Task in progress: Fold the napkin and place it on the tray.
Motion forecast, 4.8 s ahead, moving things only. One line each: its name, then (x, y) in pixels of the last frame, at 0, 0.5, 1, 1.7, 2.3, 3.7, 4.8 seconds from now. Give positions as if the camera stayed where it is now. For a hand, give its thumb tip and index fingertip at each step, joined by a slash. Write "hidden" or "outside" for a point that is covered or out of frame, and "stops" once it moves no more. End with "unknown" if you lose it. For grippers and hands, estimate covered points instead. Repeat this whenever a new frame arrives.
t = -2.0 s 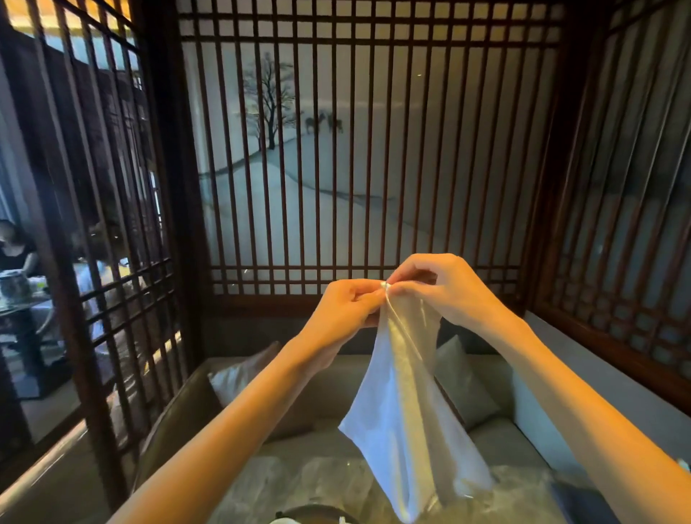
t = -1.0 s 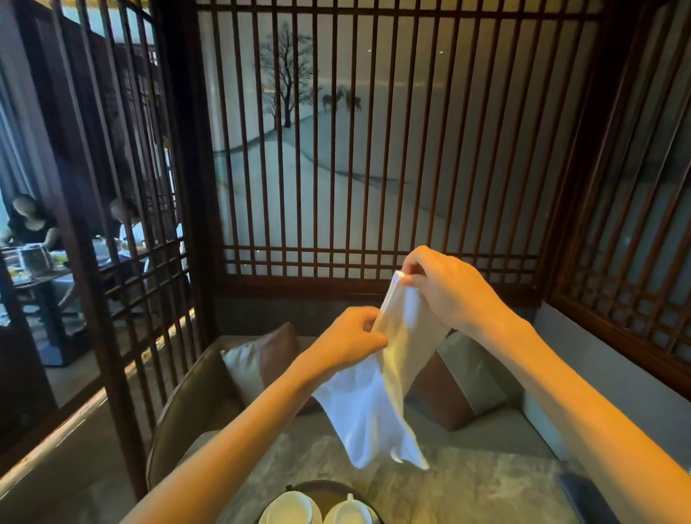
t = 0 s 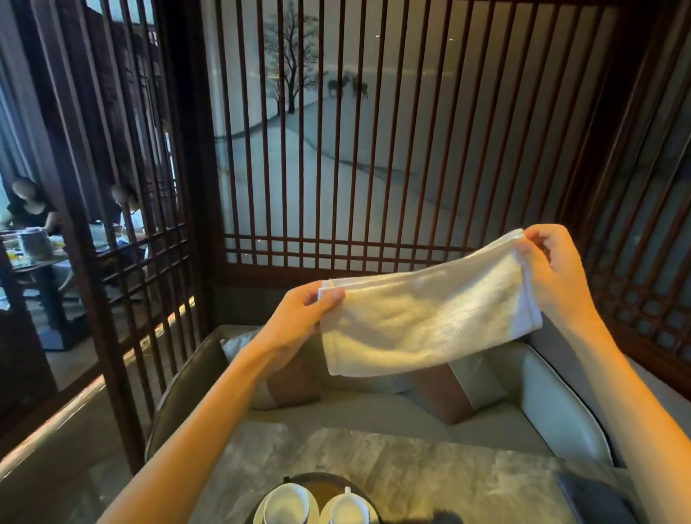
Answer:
white cloth napkin: (430, 317) (421, 311) (413, 317) (415, 381) (405, 423) (412, 437) (414, 436)
left hand: (340, 291)/(351, 286) (331, 260)/(339, 270) (319, 260)/(324, 275) (379, 327)/(375, 344) (408, 354)/(410, 362) (408, 362)/(412, 372) (414, 364)/(418, 372)
right hand: (520, 238)/(519, 236) (525, 259)/(526, 251) (524, 269)/(517, 258) (437, 322)/(426, 312) (415, 364)/(411, 356) (423, 384)/(415, 366) (422, 386)/(430, 359)

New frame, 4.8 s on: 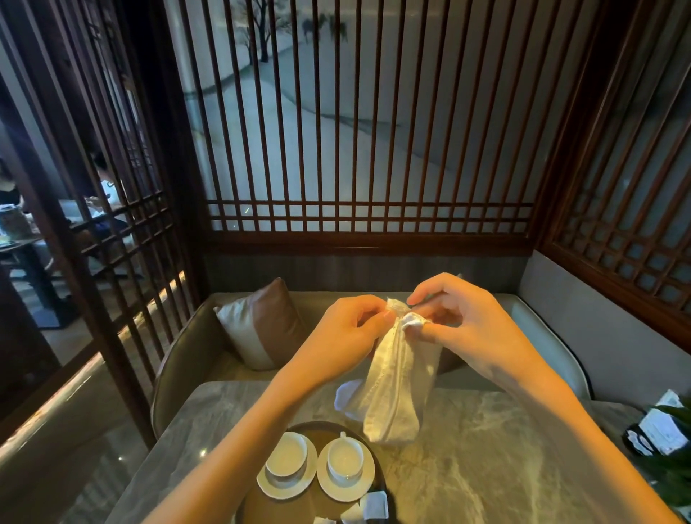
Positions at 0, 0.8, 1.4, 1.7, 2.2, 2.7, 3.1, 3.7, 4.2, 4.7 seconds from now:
white cloth napkin: (393, 376) (395, 386) (368, 355) (376, 320) (365, 318) (376, 347) (369, 348) (382, 347) (392, 374) (391, 381)
left hand: (394, 309)/(398, 318) (420, 338)/(413, 320) (348, 285)/(357, 286) (327, 280)/(338, 275) (317, 276)/(321, 280) (299, 316)/(351, 327) (317, 298)/(329, 310) (326, 300)/(338, 318) (364, 368)/(356, 344) (360, 380)/(365, 353)
right hand: (400, 328)/(407, 302) (398, 326)/(391, 297) (400, 320)/(401, 330) (400, 278)/(419, 270) (402, 323)/(391, 326) (385, 269)/(375, 265) (425, 299)/(374, 315) (434, 300)/(427, 318) (424, 360)/(409, 354) (426, 379)/(415, 360)

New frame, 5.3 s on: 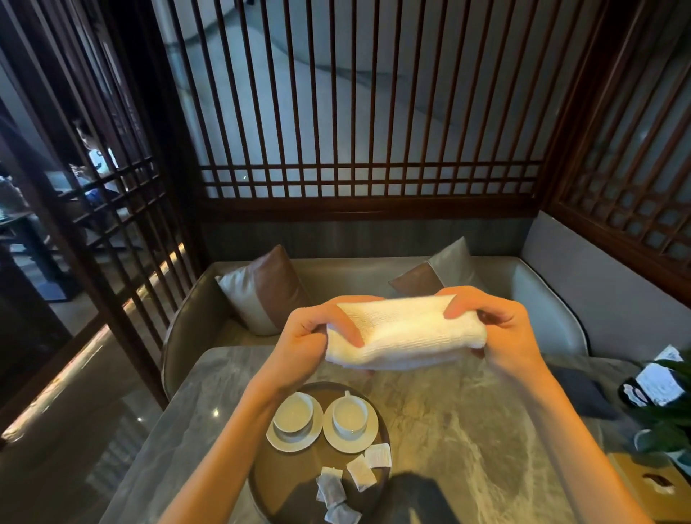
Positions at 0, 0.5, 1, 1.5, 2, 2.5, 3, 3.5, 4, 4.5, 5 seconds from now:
white cloth napkin: (403, 332) (402, 330) (367, 346) (329, 392) (302, 441) (280, 473) (288, 474) stops
left hand: (358, 341)/(364, 342) (344, 341)/(365, 352) (311, 336)/(324, 320) (290, 385)/(284, 382) (253, 426)/(261, 428) (249, 456)/(249, 466) (258, 476)/(260, 462) (263, 476)/(255, 459) (278, 515)/(276, 476) (276, 513)/(279, 477) (294, 493)/(292, 478)
right hand: (456, 329)/(447, 318) (459, 324)/(457, 328) (398, 342)/(399, 305) (367, 358)/(360, 352) (345, 412)/(340, 406) (312, 455)/(311, 455) (315, 462)/(327, 452) (310, 463)/(326, 442) (288, 504)/(307, 474) (286, 507)/(306, 476) (358, 458)/(357, 455)

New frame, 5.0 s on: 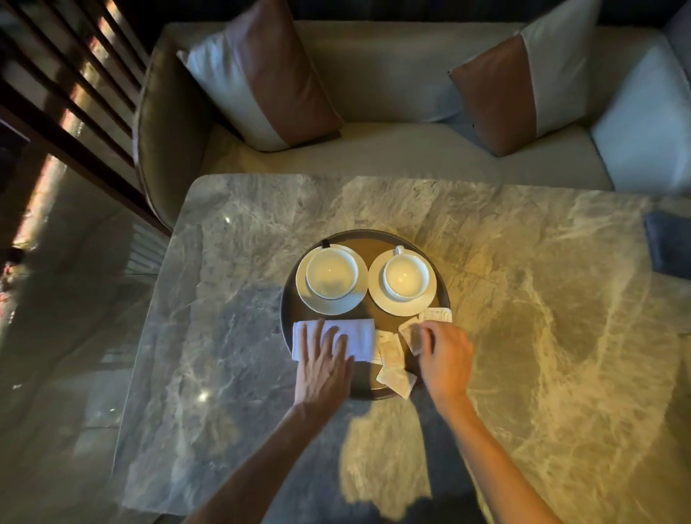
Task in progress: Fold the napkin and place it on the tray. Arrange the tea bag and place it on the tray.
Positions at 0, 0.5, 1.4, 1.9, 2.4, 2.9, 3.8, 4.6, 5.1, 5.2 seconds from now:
bunch of paper tea bags: (407, 348) (410, 342) (406, 349) (412, 382) (401, 383) (417, 398) (447, 351) (614, 315) (623, 329) (621, 329)
left hand: (344, 363)/(339, 345) (403, 368)/(387, 331) (402, 376)/(393, 346) (392, 372)/(397, 349) (383, 369)/(390, 355) (389, 374)/(401, 360) (419, 366)/(420, 347) (583, 360)/(586, 333) (605, 383)/(578, 345) (587, 385)/(561, 340)
right hand: (421, 332)/(419, 329) (417, 346)/(434, 323) (412, 339)/(425, 323) (411, 381)/(415, 375) (395, 384)/(416, 382) (418, 408)/(426, 400) (468, 357)/(463, 336) (659, 328)/(623, 297) (657, 351)/(643, 313) (659, 356)/(639, 321)

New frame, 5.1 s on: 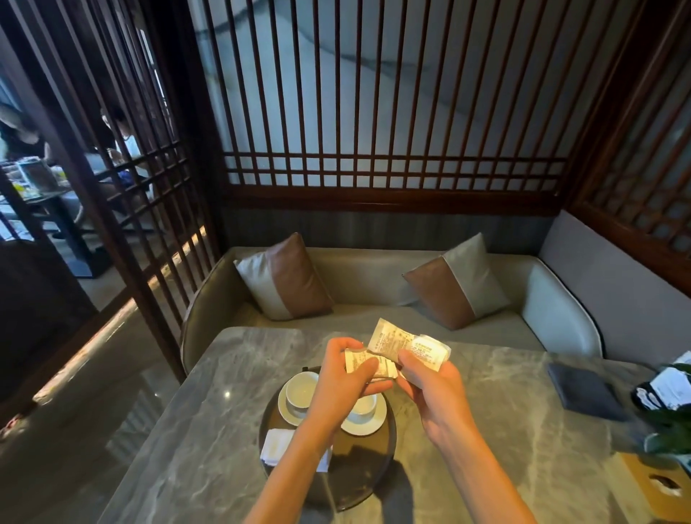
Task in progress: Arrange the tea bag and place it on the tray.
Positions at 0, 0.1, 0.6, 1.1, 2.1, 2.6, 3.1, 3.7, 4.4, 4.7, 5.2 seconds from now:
bunch of paper tea bags: (397, 351) (398, 352) (398, 350) (406, 356) (393, 384) (450, 448) (441, 439) (439, 440) (439, 437) (439, 437) (439, 445)
left hand: (376, 359)/(363, 343) (370, 361)/(363, 346) (368, 338)/(374, 337) (357, 358)/(372, 343) (388, 399)/(394, 364) (447, 455)/(444, 434) (439, 445)/(435, 422) (437, 446)/(434, 428) (433, 442)/(436, 418) (428, 445)/(436, 418) (424, 454)/(434, 438)
right hand: (400, 352)/(400, 342) (401, 354)/(400, 345) (395, 352)/(395, 347) (423, 353)/(414, 343) (403, 391)/(399, 360) (450, 445)/(455, 435) (445, 450)/(459, 428) (444, 453)/(446, 427) (449, 459)/(451, 427) (452, 463)/(452, 426) (446, 454)/(445, 440)

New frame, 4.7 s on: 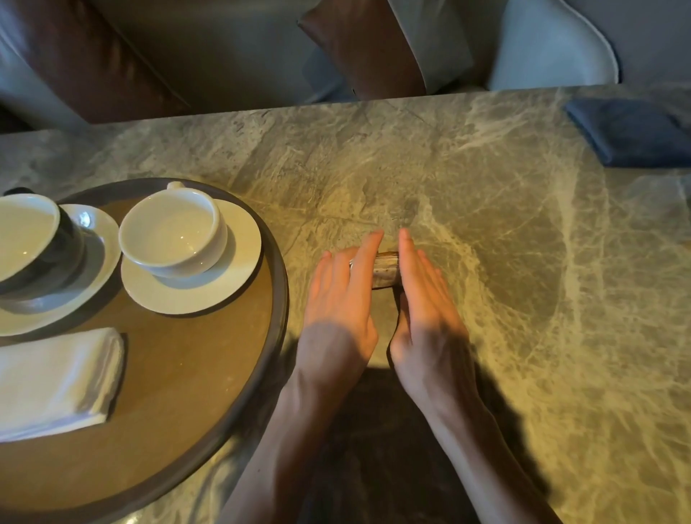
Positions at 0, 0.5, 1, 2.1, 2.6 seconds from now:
bunch of paper tea bags: (383, 269) (386, 284) outside (137, 343) (186, 353)
left hand: (362, 290)/(373, 231) (352, 311)/(374, 272) unknown
right hand: (414, 310)/(410, 238) (400, 297)/(397, 271) outside (187, 368)/(189, 350) (211, 369)/(208, 365)

